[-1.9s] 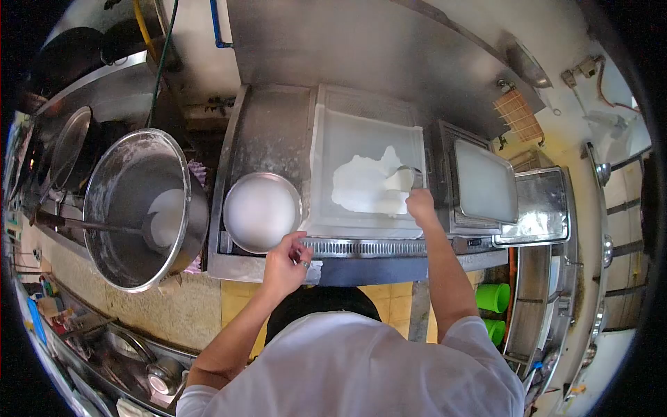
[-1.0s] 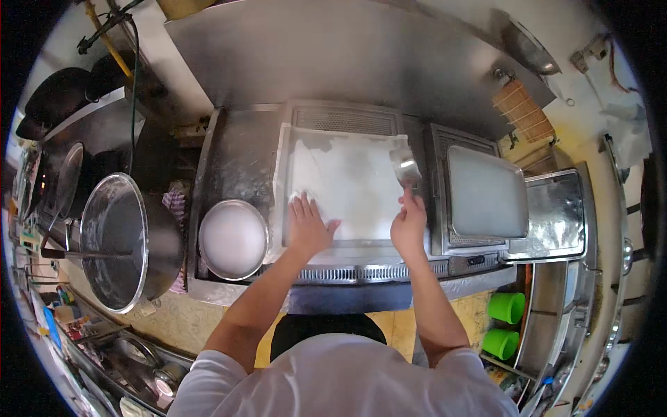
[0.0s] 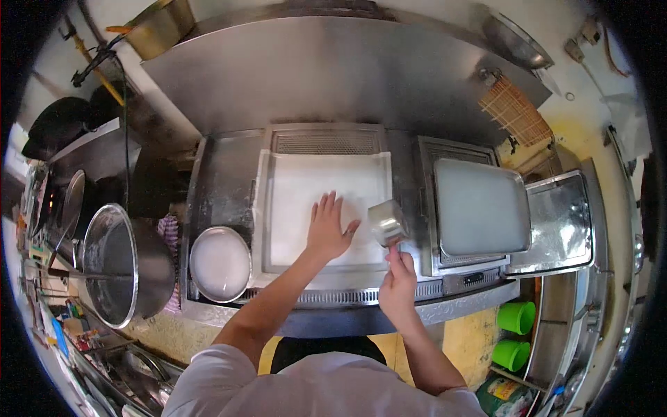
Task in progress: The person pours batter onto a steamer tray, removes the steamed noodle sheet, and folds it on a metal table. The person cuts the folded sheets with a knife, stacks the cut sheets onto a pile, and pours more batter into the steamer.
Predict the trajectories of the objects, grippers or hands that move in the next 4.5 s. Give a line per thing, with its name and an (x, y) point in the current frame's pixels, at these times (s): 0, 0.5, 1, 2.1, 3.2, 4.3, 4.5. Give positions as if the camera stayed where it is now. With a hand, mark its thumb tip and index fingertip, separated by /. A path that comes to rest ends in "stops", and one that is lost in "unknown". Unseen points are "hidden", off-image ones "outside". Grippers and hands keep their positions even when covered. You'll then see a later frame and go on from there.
small steel ladle cup: (387, 223) (277, 243) (218, 272) (223, 276) stops
steel steamer lid: hidden hidden hidden outside outside (323, 366) (367, 311)
crumpled white towel: hidden hidden hidden outside outside (320, 362) (367, 294)
left hand: (355, 221)/(337, 198) (225, 280)/(223, 270) (214, 323)/(207, 312) outside outside outside/(311, 416) (317, 400)/(308, 387)
right hand: (392, 273)/(392, 242) (294, 281)/(284, 265) (230, 295)/(225, 290) outside outside (340, 348)/(349, 334) (382, 289)/(397, 271)

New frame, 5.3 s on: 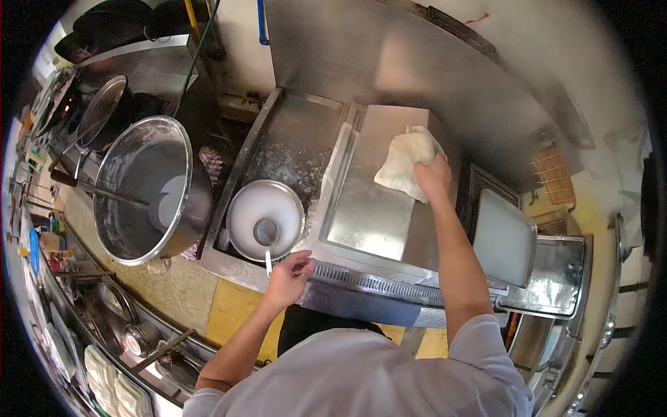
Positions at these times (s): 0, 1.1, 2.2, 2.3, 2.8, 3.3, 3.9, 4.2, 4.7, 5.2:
thin white steaming cloth: outside outside outside outside outside outside outside outside (382, 380) (469, 349)
left hand: (312, 267)/(310, 255) (318, 273)/(316, 257) outside outside outside outside outside outside outside (519, 381)/(523, 382)
right hand: (421, 165)/(435, 160) (407, 201)/(419, 189) outside outside outside outside outside (312, 399)/(311, 400) (429, 383)/(421, 381) (490, 340)/(491, 334)

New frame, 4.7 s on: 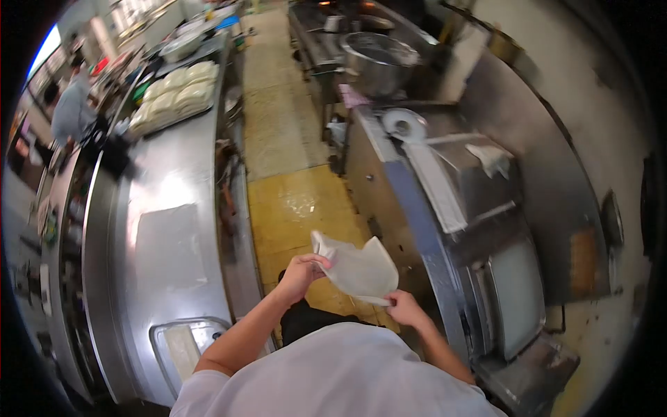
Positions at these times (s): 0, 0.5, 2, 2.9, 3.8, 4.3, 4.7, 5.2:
thin white steaming cloth: (357, 269) (478, 319) (545, 275) (545, 294) (533, 290) (547, 305) (543, 298) (549, 304)
left hand: (321, 265)/(333, 265) (511, 301)/(520, 289) (528, 282)/(530, 282) (560, 253)/(566, 255) (537, 234)/(542, 236) (555, 288)/(560, 291) (546, 266)/(553, 268) (548, 284)/(555, 287)
right hand: (388, 308)/(385, 300) (468, 328)/(471, 326) (532, 297)/(531, 295) (529, 328)/(529, 325) (520, 336)/(521, 335) (547, 295)/(546, 289) (537, 320)/(537, 314) (550, 305)/(551, 299)

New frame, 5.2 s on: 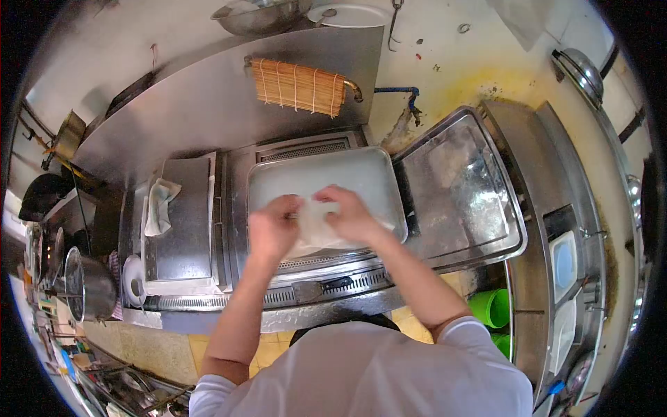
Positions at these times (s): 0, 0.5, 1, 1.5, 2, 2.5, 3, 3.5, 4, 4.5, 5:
thin white steaming cloth: (316, 229) (319, 240) (313, 225) (317, 233) (303, 237) (309, 228) (323, 234) (298, 222) (308, 242) (315, 234) (288, 224)
left hand: (284, 218)/(296, 201) (299, 212)/(307, 195) (227, 215)/(223, 217) (327, 174)/(335, 167) (291, 225)/(287, 223) (295, 173)/(306, 162) (291, 233)/(282, 231) (255, 179)/(256, 173) (292, 215)/(306, 204) (283, 220)/(276, 218) (232, 181)/(233, 181)
right hand: (327, 208)/(319, 200) (316, 212)/(309, 204) (403, 194)/(399, 191) (324, 186)/(317, 180) (339, 227)/(337, 225) (317, 194)/(313, 196) (368, 233)/(370, 230) (347, 218)/(347, 221) (313, 220)/(307, 216) (368, 231)/(371, 227) (338, 225)/(339, 228)

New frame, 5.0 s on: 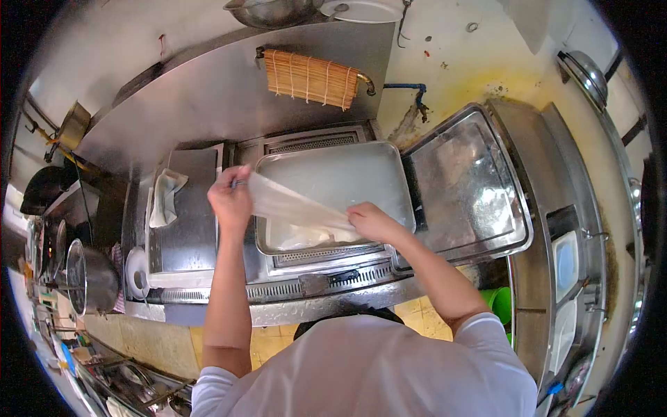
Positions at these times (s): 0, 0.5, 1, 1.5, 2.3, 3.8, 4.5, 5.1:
thin white steaming cloth: (300, 214) (312, 220) (301, 216) (324, 221) (318, 230) (331, 227) (320, 225) (310, 242)
left hand: (244, 170)/(245, 170) (300, 177)/(297, 172) (248, 172)/(247, 171) (311, 214)/(311, 211) (297, 202)/(289, 195) (293, 233)/(291, 232) (273, 207)/(282, 192) (296, 216)/(304, 204)
right hand: (349, 216)/(350, 220) (350, 193)/(355, 181) (359, 217)/(360, 218) (351, 205)/(348, 203) (355, 207)/(354, 204) (382, 224)/(381, 223) (363, 201)/(355, 194) (319, 222)/(311, 214)

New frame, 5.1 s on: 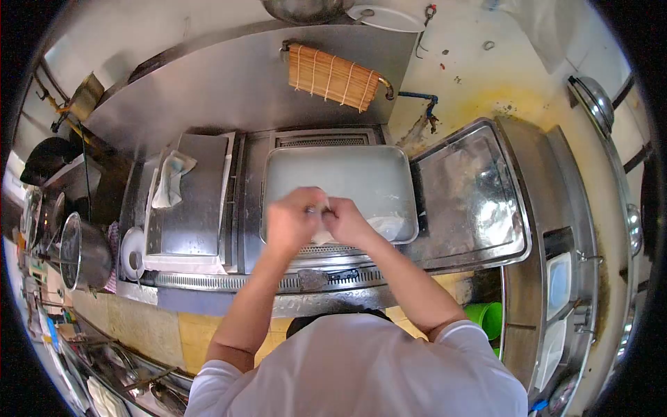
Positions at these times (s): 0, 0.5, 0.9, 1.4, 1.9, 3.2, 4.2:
thin white steaming cloth: (324, 231) (331, 220) (352, 203) (318, 193) (334, 186) (310, 254) hidden
left hand: (309, 207)/(318, 196) (327, 191)/(329, 186) (306, 221)/(296, 222) (187, 178)/(186, 176) (304, 178)/(292, 157) (261, 358)/(246, 350) outside
right hand: (329, 215)/(322, 207) (332, 202)/(335, 200) (424, 152)/(423, 156) (488, 169)/(487, 171) (391, 178)/(389, 161) (273, 349)/(260, 340) outside

